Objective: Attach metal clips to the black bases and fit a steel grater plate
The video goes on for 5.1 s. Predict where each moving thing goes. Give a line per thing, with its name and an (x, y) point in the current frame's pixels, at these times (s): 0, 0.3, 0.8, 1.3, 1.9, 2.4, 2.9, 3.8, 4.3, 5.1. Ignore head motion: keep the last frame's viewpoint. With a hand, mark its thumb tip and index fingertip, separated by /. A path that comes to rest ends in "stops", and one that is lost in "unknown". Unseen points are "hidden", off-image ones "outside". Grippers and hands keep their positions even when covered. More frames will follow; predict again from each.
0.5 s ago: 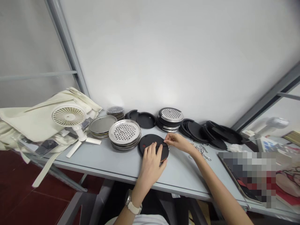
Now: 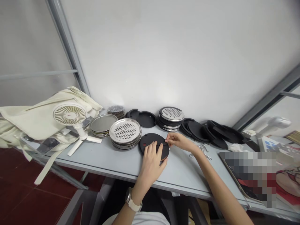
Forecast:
small metal wire clip: (167, 142) (168, 146) (174, 156) (172, 147) (167, 143) (167, 143) (168, 145) (168, 145) (168, 147) (167, 145)
right hand: (165, 141)/(168, 143) (168, 145)/(168, 144) (173, 153)/(173, 148) (170, 142)/(173, 144) (165, 140)/(169, 143) (166, 142)/(168, 142) (166, 146)/(168, 142) (167, 146)/(167, 143) (166, 141)/(167, 140) (167, 145)/(166, 142)

